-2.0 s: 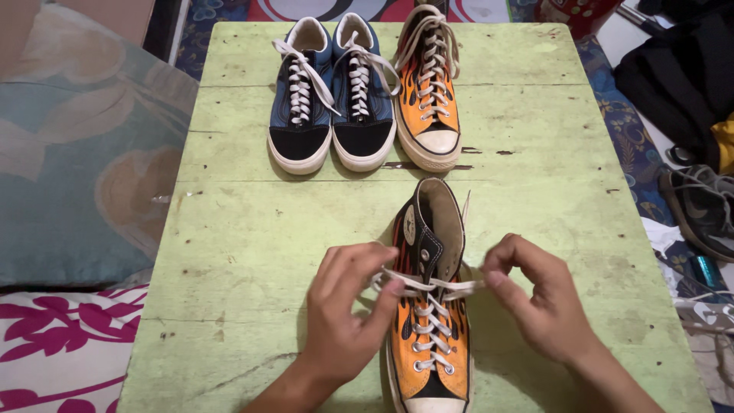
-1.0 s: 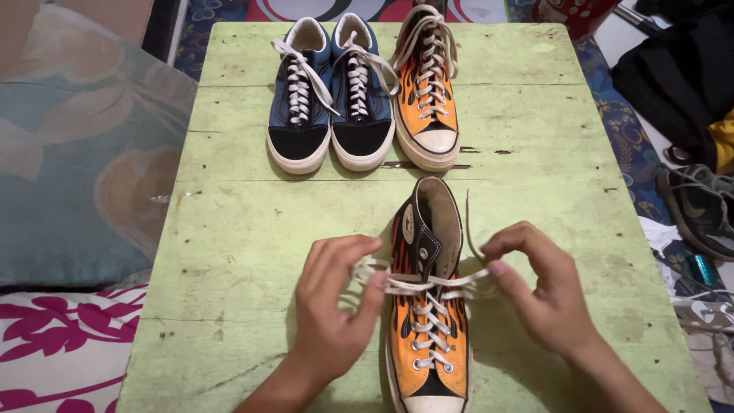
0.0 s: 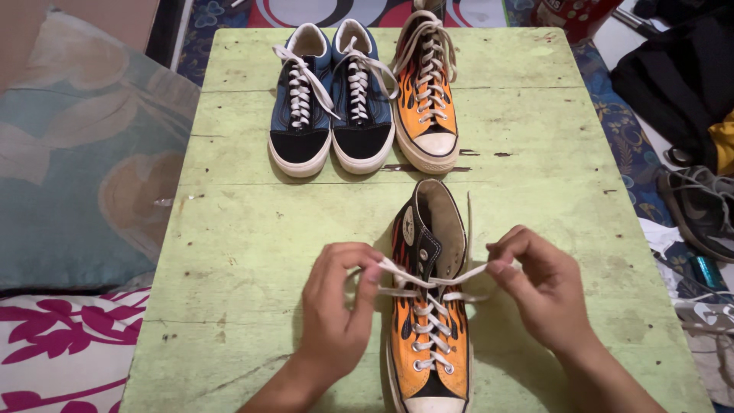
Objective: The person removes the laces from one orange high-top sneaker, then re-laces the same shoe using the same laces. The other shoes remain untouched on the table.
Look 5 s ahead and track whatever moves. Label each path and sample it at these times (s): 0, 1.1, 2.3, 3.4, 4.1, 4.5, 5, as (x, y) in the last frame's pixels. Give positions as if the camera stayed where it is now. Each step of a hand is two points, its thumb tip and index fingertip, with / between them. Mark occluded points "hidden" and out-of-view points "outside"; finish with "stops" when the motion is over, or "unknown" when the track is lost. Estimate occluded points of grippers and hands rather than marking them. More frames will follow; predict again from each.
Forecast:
left hand: (373, 268)/(378, 267) (419, 295)/(408, 261) (413, 287)/(415, 281) (424, 309)/(412, 297) (408, 296)/(402, 291) (404, 294)/(399, 289) (373, 265)/(374, 270)
right hand: (493, 268)/(499, 272) (501, 262)/(507, 268) (455, 289)/(458, 281) (458, 288)/(459, 282) (556, 242)/(553, 251) (465, 280)/(466, 248) (486, 275)/(488, 274)

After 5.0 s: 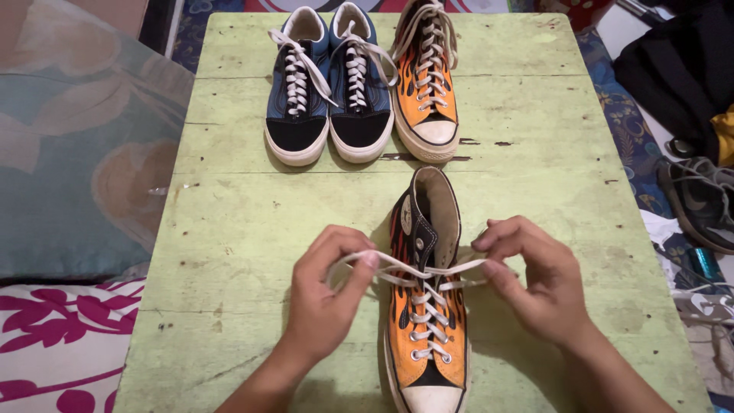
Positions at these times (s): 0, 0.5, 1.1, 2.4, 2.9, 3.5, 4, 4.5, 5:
orange flame high-top sneaker: (427, 290) (427, 290) (427, 290) (426, 276) (424, 269) stops
left hand: (371, 258)/(373, 264) (313, 232)/(316, 238) (405, 283)/(396, 250) (437, 336)/(411, 230) (426, 302)/(412, 277) (413, 284)/(401, 277) (414, 284)/(408, 277) (419, 286)/(408, 263) (390, 275)/(385, 274)
right hand: (486, 268)/(488, 267) (564, 220)/(557, 228) (477, 263)/(475, 239) (426, 306)/(455, 227) (456, 268)/(476, 238) (460, 277)/(464, 272) (446, 275)/(452, 272) (455, 272)/(458, 255) (460, 258)/(466, 254)

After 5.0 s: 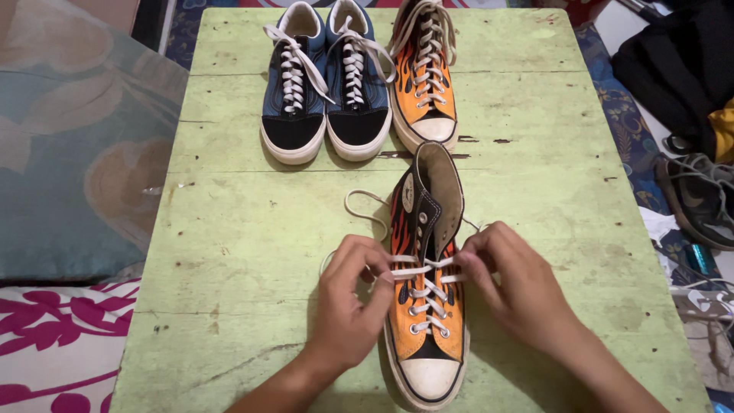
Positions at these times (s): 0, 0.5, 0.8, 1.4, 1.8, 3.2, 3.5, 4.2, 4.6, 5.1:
left hand: (391, 276)/(387, 275) (418, 282)/(413, 265) (410, 287)/(405, 279) (436, 308)/(405, 231) (436, 306)/(407, 230) (391, 263)/(377, 224) (405, 274)/(402, 261) (298, 226)/(301, 222) (408, 275)/(406, 252) (315, 235)/(317, 232)
right hand: (462, 259)/(468, 254) (450, 274)/(451, 256) (489, 249)/(491, 249) (452, 274)/(455, 255) (514, 229)/(517, 225) (508, 249)/(490, 223) (452, 265)/(460, 256) (525, 221)/(527, 221) (453, 269)/(456, 250) (528, 218)/(526, 218)

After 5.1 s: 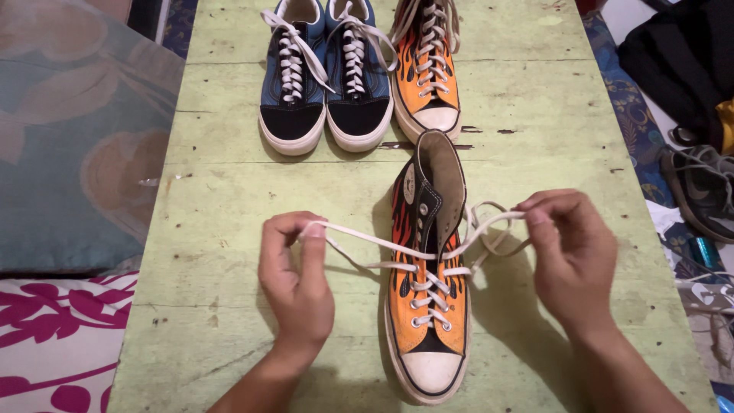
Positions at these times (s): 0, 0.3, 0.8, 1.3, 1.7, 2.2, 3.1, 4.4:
white shoelace: (429, 265) (428, 265) (430, 269) (425, 266) (423, 266) (426, 270) (425, 278) (425, 281)
left hand: (315, 231)/(318, 228) (300, 224)/(291, 210) (410, 272)/(403, 260) (324, 234)/(323, 244) (286, 226)/(279, 224) (404, 266)/(397, 252) (408, 280)/(403, 257) (407, 279)/(398, 267)
right hand: (532, 214)/(530, 214) (509, 218)/(515, 204) (433, 288)/(468, 296) (427, 287)/(464, 298) (427, 285)/(465, 298) (429, 286)/(463, 294) (438, 291)/(451, 281) (441, 294)/(452, 288)

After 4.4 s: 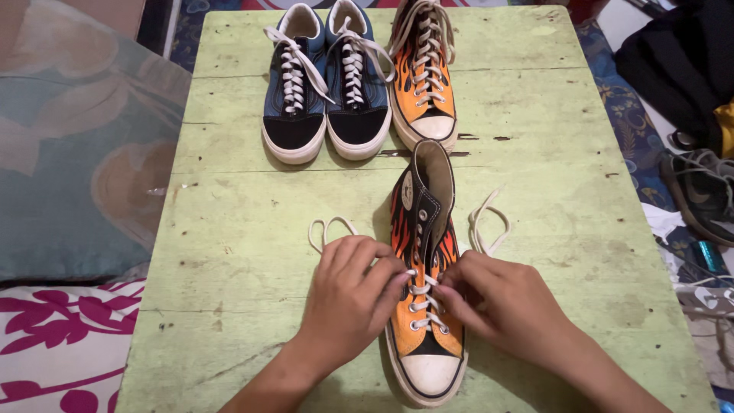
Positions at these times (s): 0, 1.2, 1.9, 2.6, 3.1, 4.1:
left hand: (405, 280)/(396, 268) (417, 299)/(408, 282) (414, 296)/(400, 287) (415, 294)/(406, 282) (405, 286)/(394, 275) (416, 289)/(397, 262)
right hand: (439, 295)/(450, 289) (435, 297)/(446, 291) (447, 294)/(455, 282) (440, 288)/(444, 275) (478, 303)/(482, 284) (470, 263)/(474, 254)

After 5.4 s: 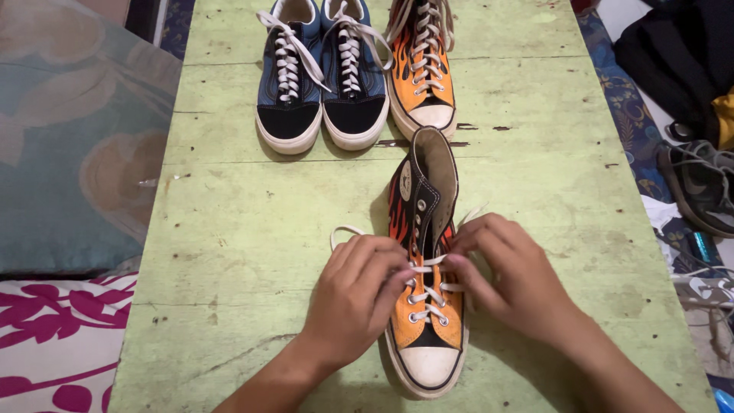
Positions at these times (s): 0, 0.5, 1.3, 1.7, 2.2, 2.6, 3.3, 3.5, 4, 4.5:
left hand: (407, 274)/(398, 264) (320, 228)/(325, 228) (395, 262)/(386, 255) (301, 227)/(306, 226) (382, 251)/(376, 228) (387, 256)/(380, 252) (248, 212)/(253, 210) (340, 227)/(315, 188) (403, 271)/(394, 259) (362, 242)/(350, 210)
right hand: (453, 263)/(458, 253) (527, 216)/(528, 218) (461, 254)/(468, 248) (518, 211)/(525, 213) (464, 244)/(468, 217) (472, 247)/(473, 240) (544, 184)/(541, 181) (491, 217)/(502, 186) (452, 266)/(459, 254) (503, 211)/(510, 200)

